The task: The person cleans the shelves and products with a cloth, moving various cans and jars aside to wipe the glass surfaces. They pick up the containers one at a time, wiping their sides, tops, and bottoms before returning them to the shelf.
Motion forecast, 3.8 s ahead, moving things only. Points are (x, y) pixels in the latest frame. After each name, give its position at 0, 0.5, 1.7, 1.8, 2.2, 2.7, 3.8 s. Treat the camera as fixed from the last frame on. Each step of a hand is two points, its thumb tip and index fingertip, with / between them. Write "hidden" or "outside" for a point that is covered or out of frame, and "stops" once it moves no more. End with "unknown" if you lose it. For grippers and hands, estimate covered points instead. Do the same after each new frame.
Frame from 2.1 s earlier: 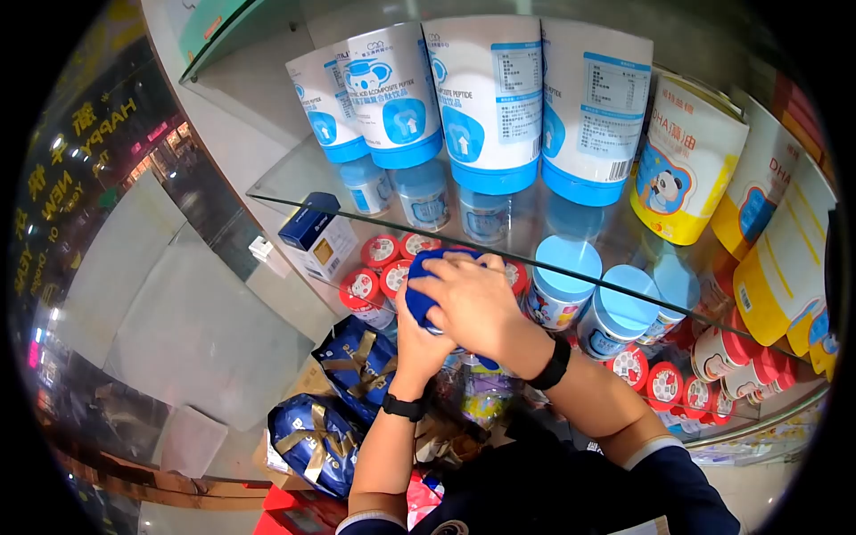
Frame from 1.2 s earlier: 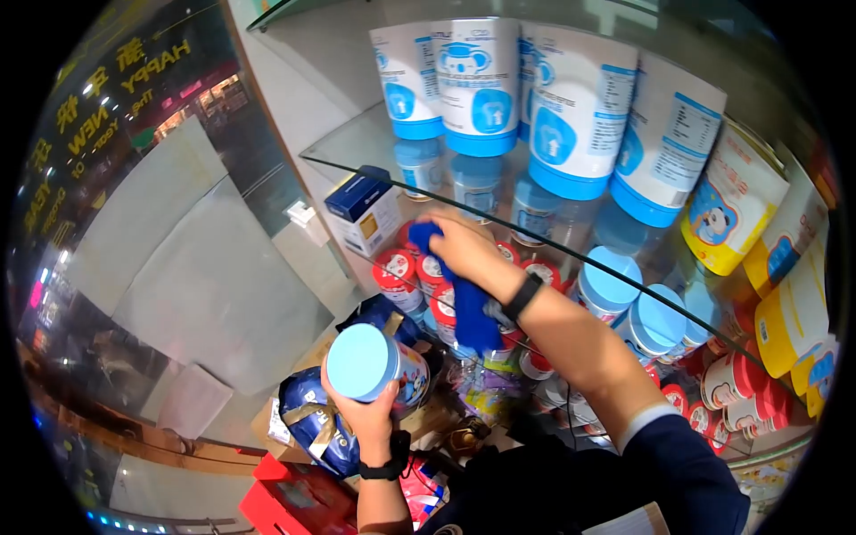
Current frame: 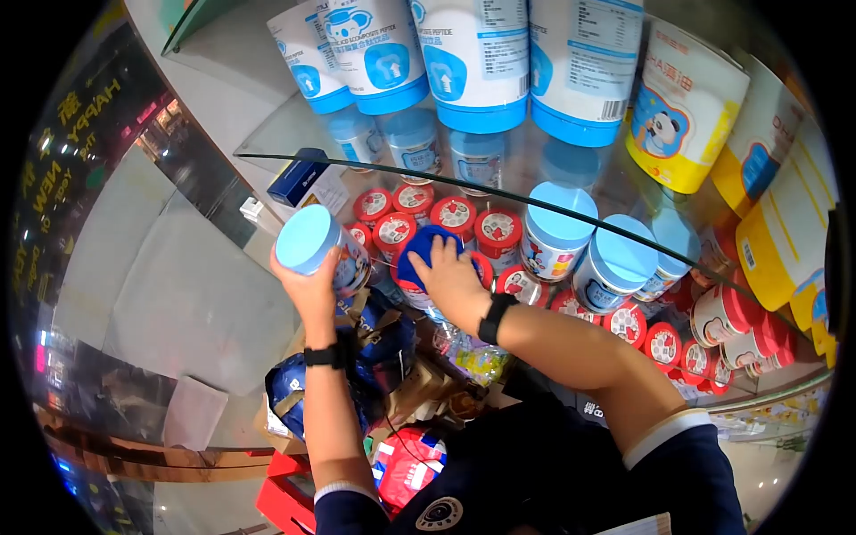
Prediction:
blue cleaning cloth: (428, 254) (476, 300) (521, 322) (526, 326) (533, 328) (371, 206) (347, 222)
blue-lidded jar with blue label: (322, 250) (335, 214) (328, 204) stops
blue-lidded jar with cartoon label: (477, 163) (477, 163) (479, 160) (480, 164) (472, 172) (386, 243) (377, 250)
left hand: (334, 247)/(282, 238) (347, 205)/(302, 198) (485, 152)/(472, 128) (484, 150)/(475, 130) (483, 166)/(443, 127) (419, 246)/(344, 198) (399, 238)/(309, 207)
right hand: (437, 279)/(415, 250) (475, 275)/(475, 248) (523, 319)/(514, 287) (528, 321)/(519, 292) (538, 324)/(529, 294) (398, 220)/(376, 183) (375, 228)/(350, 229)

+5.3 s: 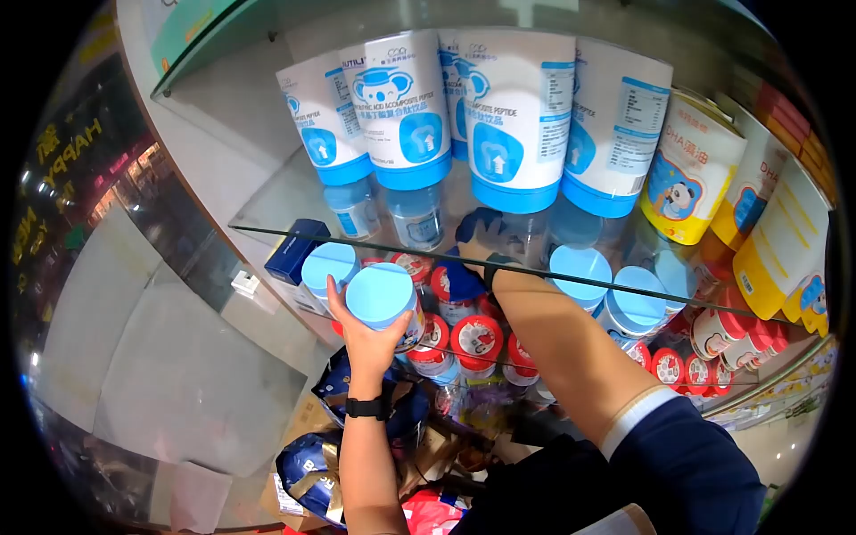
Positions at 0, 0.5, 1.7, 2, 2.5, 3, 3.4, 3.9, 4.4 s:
blue cleaning cloth: (468, 261) (462, 330) (514, 352) (523, 380) (537, 373) (540, 369) (520, 364) (394, 310) (389, 319)
blue-lidded jar with cartoon label: (387, 305) (391, 302) (441, 291) (500, 260) (512, 256) stops
blue-lidded jar with cartoon label: (417, 217) (417, 217) (417, 217) (417, 217) (412, 217) (415, 220) (432, 291) (417, 343) (412, 339)
left hand: (410, 314)/(327, 278) (407, 308)/(331, 273) (460, 299)/(399, 251) (517, 271)/(459, 214) (419, 210)/(390, 192) (420, 205)/(395, 193) (456, 289)/(377, 250) (433, 322)/(351, 294) (433, 317)/(337, 310)
right hand: (462, 237)/(475, 222) (452, 335)/(456, 302) (528, 378)/(528, 355) (540, 397)/(539, 361) (550, 386)/(552, 345) (552, 387)/(555, 346) (533, 376)/(530, 338) (396, 310)/(386, 267) (422, 336)/(396, 324)

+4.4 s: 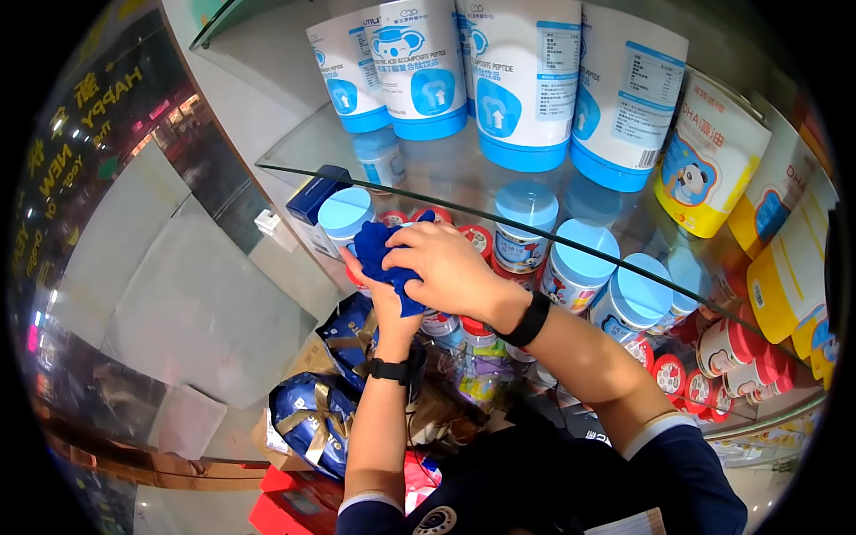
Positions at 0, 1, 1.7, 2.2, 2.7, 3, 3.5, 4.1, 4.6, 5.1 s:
blue cleaning cloth: (385, 261) (400, 270) (413, 212) (413, 210) (418, 276) (433, 205) (448, 217) (463, 365) (517, 366) (533, 349)
blue-lidded jar with cartoon label: (408, 286) (396, 267) (363, 380) (363, 405) (395, 390) (395, 408) (383, 408) (380, 366) (441, 257) (463, 205)
left hand: (431, 267)/(341, 248) (433, 282)/(355, 249) (386, 390)/(298, 391) (383, 413)/(305, 415) (416, 403)/(324, 387) (416, 418)/(325, 403) (403, 419)/(315, 405) (397, 381)/(299, 356) (455, 248)/(391, 213) (481, 189)/(426, 159)
right hand: (414, 282)/(391, 266) (427, 304)/(411, 273) (426, 197)/(439, 181) (412, 210)/(413, 199) (415, 258)/(405, 242) (418, 213)/(423, 206) (439, 222)/(443, 222) (470, 351)/(459, 329) (536, 366)/(523, 342) (555, 355)/(544, 327)

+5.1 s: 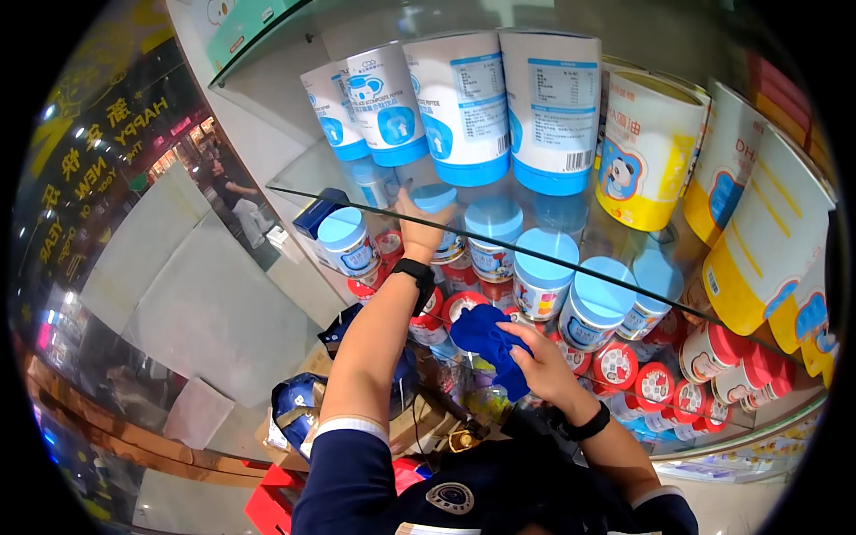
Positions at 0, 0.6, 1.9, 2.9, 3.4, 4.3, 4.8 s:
blue cleaning cloth: (491, 345) (492, 334) (505, 349) (524, 367) (507, 367) (510, 359) (551, 375)
blue-lidded jar with cartoon label: (494, 238) (494, 238) (473, 220) (459, 209) stops
blue-lidded jar with cartoon label: (439, 221) (407, 195) (398, 195) stops
blue-lidded jar with pink and yellow label: (543, 273) (543, 273) (543, 273) (524, 271) (432, 266) stops
left hand: (454, 206)/(407, 181) (419, 190)/(379, 175) (484, 211)/(465, 187) (542, 282)/(498, 230) (448, 266)/(402, 230) (340, 233)/(322, 231) (396, 303)/(365, 278)
right hand: (512, 351)/(501, 325) (512, 345)/(504, 319) (526, 360)/(519, 334) (549, 376)/(543, 349) (532, 376)/(523, 349) (531, 367)/(524, 339) (569, 387)/(566, 358)

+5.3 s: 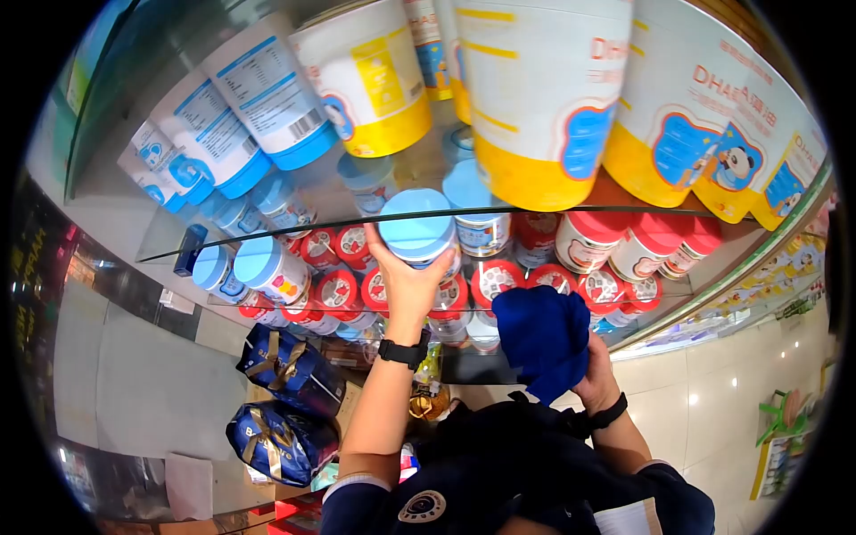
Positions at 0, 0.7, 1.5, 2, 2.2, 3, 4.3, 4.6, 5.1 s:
blue cleaning cloth: (542, 340) (469, 292) (396, 280) (450, 297) (399, 250) (466, 290) (541, 368) (522, 396) (521, 408)
blue-lidded jar with cartoon label: (420, 233) (379, 277) (370, 272) (339, 251) (336, 248) (344, 255) stops
blue-lidded white jar with gold band: (479, 209) (479, 209) (479, 209) (479, 209) (479, 209) (479, 209) (478, 278) (441, 320) (427, 327)
left hand: (449, 250)/(365, 218) (413, 285)/(333, 263) (401, 283)/(332, 264) (360, 256)/(306, 243) (356, 252)/(300, 240) (385, 278)/(319, 265) (444, 260)/(453, 241) (374, 309)/(412, 278) (359, 316)/(396, 282)
right hand: (579, 325)/(553, 315) (488, 311)/(477, 255) (434, 304)/(414, 271) (458, 297)/(451, 269) (399, 247)/(395, 225) (483, 321)/(467, 281) (549, 332)/(553, 277) (517, 363)/(514, 297) (512, 379)/(502, 311)

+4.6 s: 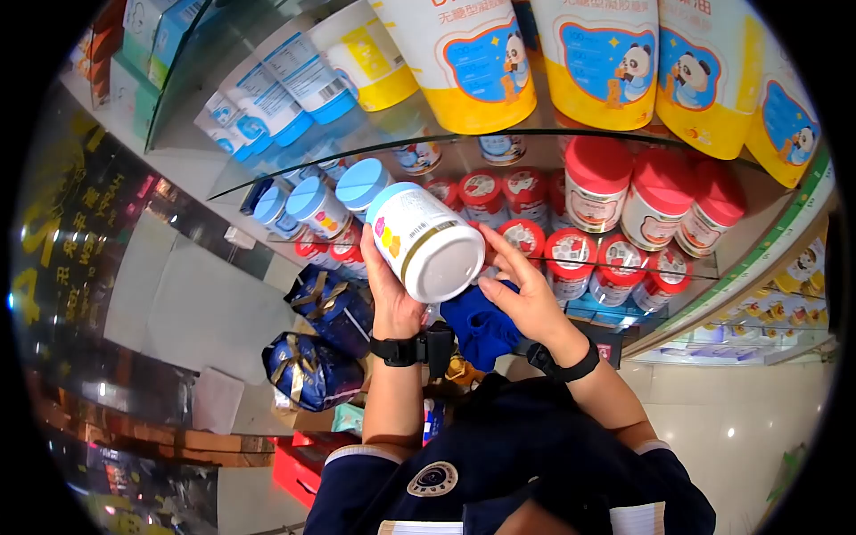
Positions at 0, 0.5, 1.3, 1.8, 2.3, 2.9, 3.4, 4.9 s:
blue cleaning cloth: (481, 322) (474, 330) (470, 349) (467, 311) (449, 324) (453, 336) (444, 342) (491, 196)
blue-lidded white jar with gold band: (424, 242) (411, 245) (422, 252) (435, 238) (410, 242) (409, 253) (399, 261) (363, 293)
left hand: (364, 222)/(402, 204) (352, 226)/(390, 207) (371, 259)/(376, 225) (414, 242)/(414, 223) (383, 252)/(403, 229) (379, 267)/(401, 238) (367, 281)/(393, 247) (339, 321)/(348, 291)
right hand: (480, 287)/(484, 226) (467, 298)/(466, 233) (454, 304)/(474, 239) (455, 296)/(494, 235) (445, 304)/(461, 245) (449, 317)/(472, 255) (442, 324)/(458, 265) (472, 217)/(493, 184)

